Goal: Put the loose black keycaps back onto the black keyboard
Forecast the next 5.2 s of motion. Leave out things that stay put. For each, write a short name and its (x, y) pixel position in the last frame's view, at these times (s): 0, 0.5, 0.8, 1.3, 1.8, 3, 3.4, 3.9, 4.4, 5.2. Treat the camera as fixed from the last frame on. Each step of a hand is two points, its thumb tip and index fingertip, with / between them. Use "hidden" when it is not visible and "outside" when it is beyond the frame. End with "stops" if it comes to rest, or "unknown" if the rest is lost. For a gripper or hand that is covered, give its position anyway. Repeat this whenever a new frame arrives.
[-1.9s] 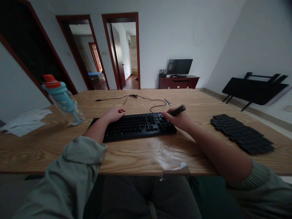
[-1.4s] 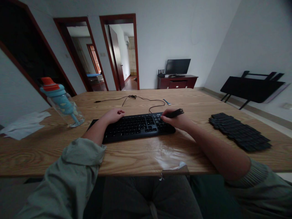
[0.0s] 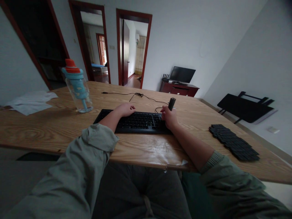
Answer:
black keycap puller tool: (171, 106) (171, 108) (178, 112) (185, 108) (188, 110) (188, 113) (189, 113) (190, 113) (188, 113) (194, 116)
left hand: (134, 111)/(135, 112) (135, 111)/(135, 112) (136, 111)/(137, 111) (170, 123)/(169, 115) (166, 118)/(165, 116) (168, 121)/(168, 118) (168, 122)/(168, 119) (168, 122)/(169, 116) (166, 122)/(169, 114) (165, 122)/(166, 120)
right hand: (163, 106)/(163, 111) (162, 110)/(163, 114) (170, 110)/(168, 117) (175, 107)/(170, 114) (176, 111)/(174, 113) (176, 113)/(176, 115) (177, 113)/(177, 115) (179, 111)/(178, 113) (176, 112)/(176, 116) (185, 120)/(183, 119)

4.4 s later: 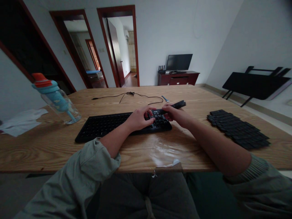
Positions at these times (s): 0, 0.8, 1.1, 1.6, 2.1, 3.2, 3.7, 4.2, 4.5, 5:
black keycap puller tool: (175, 106) (184, 109) (183, 110) (180, 111) (179, 112) (183, 107) (180, 110) (180, 104) (178, 112) (182, 104)
left hand: (153, 120)/(156, 111) (153, 120)/(156, 118) (154, 120)/(155, 118) (154, 121)/(156, 120) (154, 121)/(156, 120) (154, 122)/(156, 121) stops
right hand: (162, 108)/(164, 111) (174, 114)/(172, 113) (174, 115)/(172, 114) (170, 117)/(169, 115) (169, 118)/(169, 116) (174, 112)/(172, 111) (171, 116)/(170, 115) (172, 109)/(171, 109) (169, 117)/(168, 115) (172, 109)/(172, 109)

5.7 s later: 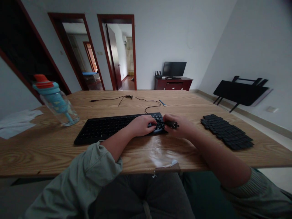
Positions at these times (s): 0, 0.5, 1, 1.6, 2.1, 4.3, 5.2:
black keycap puller tool: (171, 124) (173, 113) (171, 107) (168, 108) (169, 107) (171, 100) (193, 105)
small black keycap: hidden hidden hidden hidden hidden (163, 115) (190, 121)
left hand: (155, 127)/(157, 126) (155, 127)/(156, 127) (155, 127)/(156, 126) (157, 122)/(157, 121) (163, 121)/(163, 119) (149, 117)/(147, 115) (147, 117)/(147, 115)
right hand: (166, 127)/(165, 124) (164, 116)/(164, 115) (163, 111)/(162, 112) (162, 110)/(161, 109) (162, 111)/(161, 109) (162, 102)/(165, 104) (183, 106)/(184, 109)

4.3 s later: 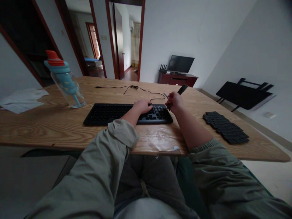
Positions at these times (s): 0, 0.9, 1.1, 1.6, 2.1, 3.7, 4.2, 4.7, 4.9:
black keycap puller tool: (178, 93) (198, 101) (208, 97) (196, 106) (195, 109) (197, 111) (200, 112) (197, 95) (190, 88)
small black keycap: (168, 108) (193, 116) (193, 116) (193, 116) (193, 116) (199, 118) (201, 118) hidden hidden
right hand: (169, 95)/(171, 96) (188, 101)/(189, 104) (198, 97)/(197, 100) (193, 115)/(195, 112) (192, 116)/(195, 113) (197, 117)/(201, 117) (200, 117)/(204, 116) (185, 97)/(187, 101) (179, 84)/(172, 95)

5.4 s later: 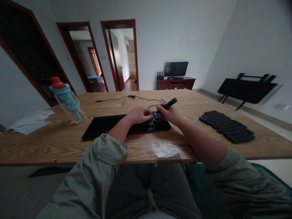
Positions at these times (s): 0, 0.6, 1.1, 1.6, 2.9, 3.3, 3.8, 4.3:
black keycap puller tool: (169, 105) (166, 102) (163, 107) (165, 105) (163, 104) (164, 105) (164, 105) (161, 103)
left hand: (152, 116)/(152, 117) (153, 117)/(152, 115) (152, 119)/(152, 119) (153, 121)/(153, 120) (151, 117)/(151, 118) (151, 117)/(150, 118) (152, 120)/(153, 119) (147, 113)/(149, 113)
right hand: (156, 106)/(158, 111) (156, 106)/(158, 109) (155, 111)/(159, 115) (156, 109)/(161, 114) (156, 109)/(161, 115) (154, 109)/(158, 113) (155, 110)/(159, 114) (153, 108)/(153, 109)

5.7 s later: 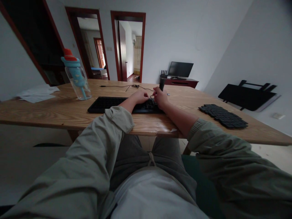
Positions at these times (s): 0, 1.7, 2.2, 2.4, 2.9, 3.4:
black keycap puller tool: (162, 86) hidden (208, 88) (198, 92) (199, 93) (207, 88)

